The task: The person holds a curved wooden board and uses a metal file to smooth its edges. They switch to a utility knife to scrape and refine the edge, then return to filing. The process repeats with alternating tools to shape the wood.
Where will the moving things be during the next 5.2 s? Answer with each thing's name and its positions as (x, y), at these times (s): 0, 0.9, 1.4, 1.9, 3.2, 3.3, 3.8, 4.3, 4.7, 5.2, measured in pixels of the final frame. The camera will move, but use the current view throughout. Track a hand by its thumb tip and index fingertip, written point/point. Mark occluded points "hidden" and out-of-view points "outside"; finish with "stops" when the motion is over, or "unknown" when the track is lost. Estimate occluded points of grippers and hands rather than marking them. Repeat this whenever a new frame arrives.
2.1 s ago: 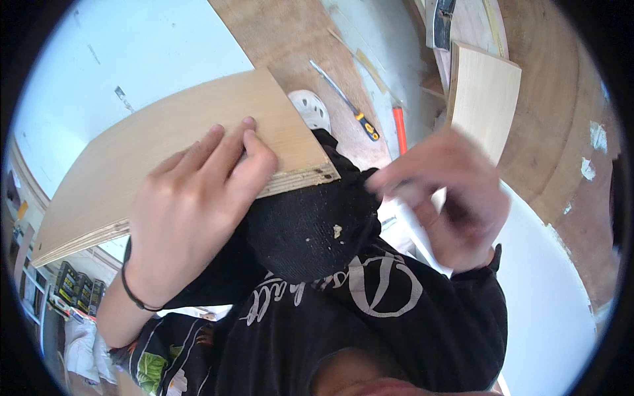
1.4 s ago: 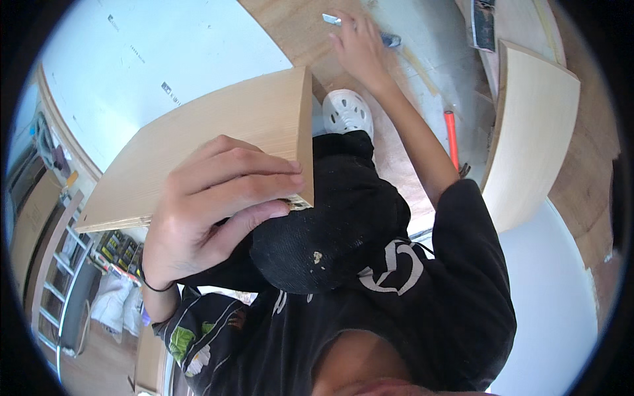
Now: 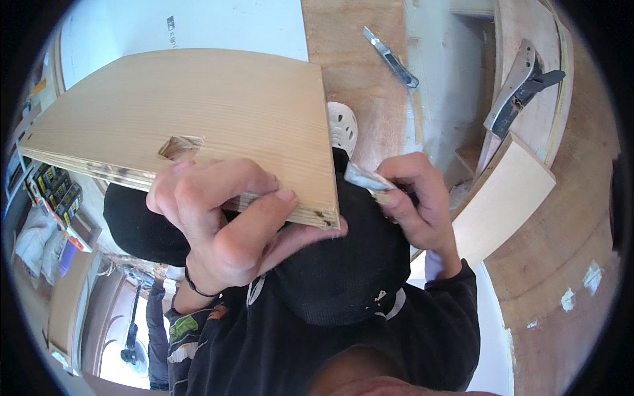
wooden board with square notch: (193, 124) (195, 124) (197, 124) (209, 120) (224, 117) (227, 117) (238, 115) stops
metal file with yellow-black handle: (401, 193) (393, 212) (396, 217) (393, 228) (373, 201) (378, 218) (373, 203) (371, 188) (378, 207) (372, 187)
left hand: (327, 230)/(275, 197) (338, 221)/(297, 230) (336, 230)/(300, 210) (320, 231)/(278, 222) (310, 232)/(258, 210) (314, 232)/(261, 208) (312, 230)/(254, 205) (309, 222)/(253, 204) (311, 221)/(252, 206) (321, 228)/(260, 200)
right hand: (388, 190)/(367, 170) (374, 222)/(368, 208) (376, 226)/(373, 213) (363, 235)/(376, 227) (353, 213)/(354, 204) (351, 216)/(354, 205) (347, 207)/(354, 200) (346, 203)/(358, 200) (348, 209)/(359, 205) (343, 196)/(353, 189)

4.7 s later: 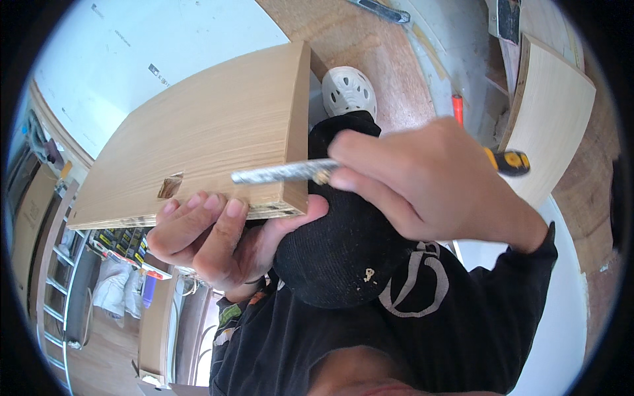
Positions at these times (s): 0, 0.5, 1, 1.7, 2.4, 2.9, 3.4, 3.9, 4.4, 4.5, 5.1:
wooden board with square notch: (198, 134) (197, 138) (190, 143) (191, 140) (191, 146) (191, 135) (161, 112) (173, 108) (194, 116) (197, 119) (173, 126)
metal file with yellow-black handle: (378, 166) (366, 147) (380, 167) (366, 148) (369, 165) (370, 56) (379, 49) (379, 53) (387, 4) (339, 19) (294, 92)
left hand: (317, 200)/(234, 208) (329, 204)/(235, 201) (324, 206)/(245, 205) (329, 204)/(243, 210) (329, 214)/(250, 212) (329, 219)/(281, 188) (288, 208)/(195, 167) (296, 158)/(270, 123) (90, 188)/(105, 160) (98, 188)/(111, 163) (277, 153)/(195, 152)
right hand: (340, 180)/(354, 170) (330, 168)/(343, 156) (352, 173)/(356, 163) (348, 166)/(352, 161) (331, 174)/(340, 162) (359, 52)/(364, 46) (355, 36)/(357, 30) (390, 69)/(393, 56) (406, 69)/(394, 48) (395, 77)/(388, 75) (371, 112)/(407, 117)

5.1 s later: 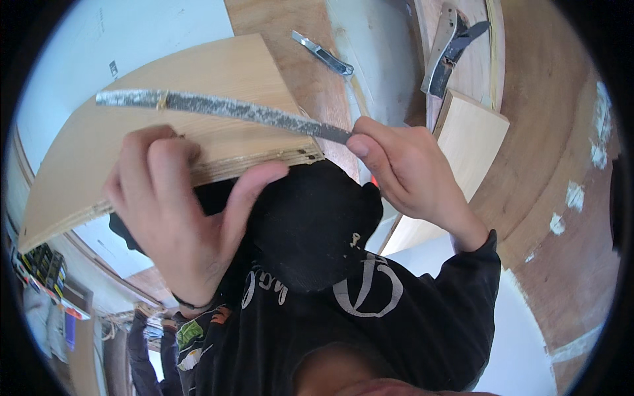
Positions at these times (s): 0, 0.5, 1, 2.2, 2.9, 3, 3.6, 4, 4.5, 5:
wooden board with square notch: (168, 121) (154, 138) (154, 128) (160, 137) (188, 118) (187, 118) (201, 115) (199, 116) (195, 117) (174, 117)
metal file with yellow-black handle: (282, 120) (269, 125) (268, 139) (257, 130) (260, 150) (267, 173) (260, 143) (267, 152) (261, 140) (272, 143)
left hand: (258, 171)/(190, 153) (289, 182)/(188, 171) (291, 183)/(176, 170) (273, 196)/(160, 190) (269, 195)/(138, 197) (272, 196)/(139, 198) (262, 182)/(133, 182) (264, 181)/(129, 180) (269, 185)/(138, 182) (264, 185)/(145, 178)
right hand: (348, 144)/(364, 150) (338, 152)/(359, 156) (336, 148)/(362, 161) (327, 156)/(353, 163) (317, 176)/(341, 172) (319, 180)/(343, 176) (317, 164)/(336, 164) (315, 164)/(332, 163) (318, 164)/(334, 159) (326, 166)/(343, 165)

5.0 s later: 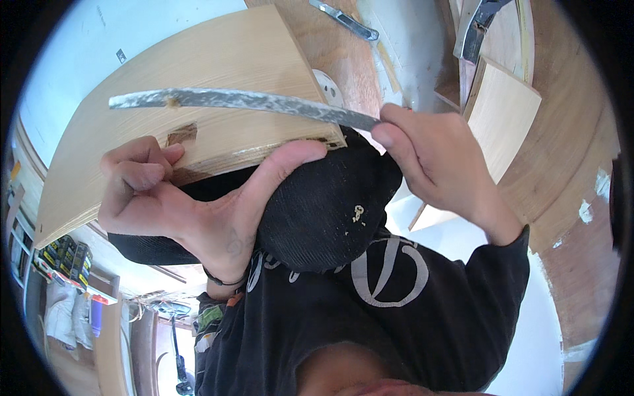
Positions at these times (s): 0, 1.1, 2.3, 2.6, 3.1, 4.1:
wooden board with square notch: (180, 84) (186, 99) (189, 96) (152, 98) (107, 124) (179, 86)
metal file with yellow-black handle: (297, 107) (295, 99) (281, 117) (265, 97) (293, 93) (284, 115)
left hand: (290, 153)/(149, 153) (290, 156)/(147, 156) (286, 158)/(143, 171) (305, 162)/(160, 170) (302, 136)/(184, 133) (293, 161)/(144, 174)
right hand: (360, 130)/(377, 130) (353, 116)/(367, 122) (336, 124)/(355, 128) (337, 124)/(352, 123) (336, 98)/(343, 103) (331, 121)/(350, 129)

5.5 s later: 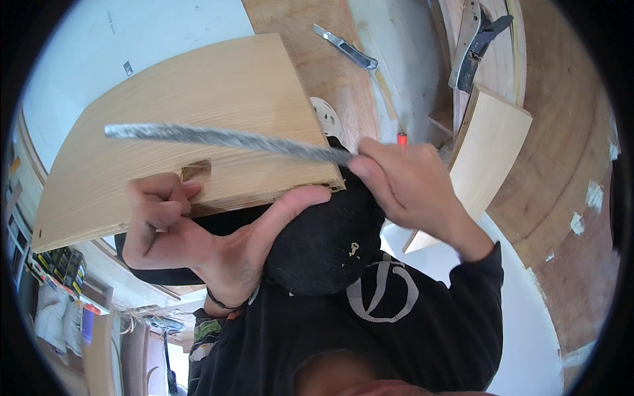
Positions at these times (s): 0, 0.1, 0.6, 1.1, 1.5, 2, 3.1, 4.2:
wooden board with square notch: (188, 119) (190, 116) (212, 119) (222, 119) (224, 119) (221, 120) (219, 126) (222, 129)
metal file with yellow-black handle: (282, 147) (275, 140) (281, 174) (283, 117) (285, 112) (284, 116) (296, 118) (287, 114)
left hand: (306, 198)/(170, 203) (305, 198)/(167, 204) (294, 191)/(149, 201) (289, 188)/(138, 202) (287, 191)/(135, 206) (271, 194)/(143, 200) (285, 191)/(133, 199) (296, 195)/(134, 197)
right hand: (348, 166)/(370, 169) (345, 165)/(366, 166) (338, 181)/(363, 178) (335, 147)/(350, 151) (336, 139)/(341, 145) (330, 132)/(336, 140) (338, 132)/(342, 139) (326, 135)/(330, 135)

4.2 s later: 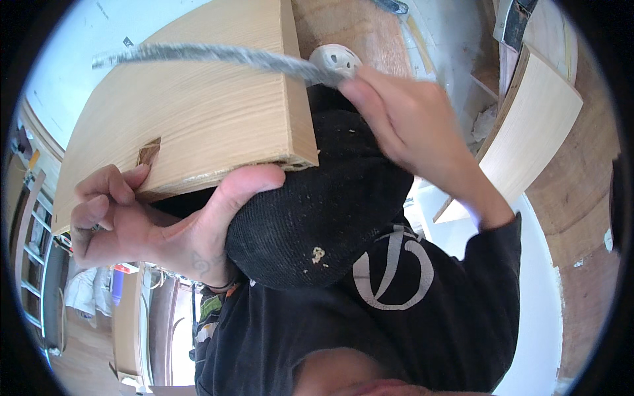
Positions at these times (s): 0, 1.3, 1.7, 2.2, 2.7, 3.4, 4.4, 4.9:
wooden board with square notch: (178, 97) (178, 62) (171, 61) (155, 73) (150, 86) (146, 101) (153, 94) (160, 98)
metal file with yellow-black handle: (277, 63) (347, 3) (276, 132) (297, 167) (250, 98) (288, 123) (279, 125) (251, 48)
left hand: (278, 165)/(104, 185) (266, 205)/(269, 178) (281, 201)/(269, 181) (287, 203)/(200, 192) (290, 200)/(205, 186) (272, 195)/(201, 174) (254, 180)/(192, 186) (250, 174)/(186, 178)
right hand: (325, 85)/(339, 86) (364, 46)/(353, 37) (357, 134)/(363, 125) (377, 172)/(403, 161) (331, 121)/(367, 116) (351, 138)/(383, 136) (334, 134)/(363, 132) (308, 74)/(315, 67)

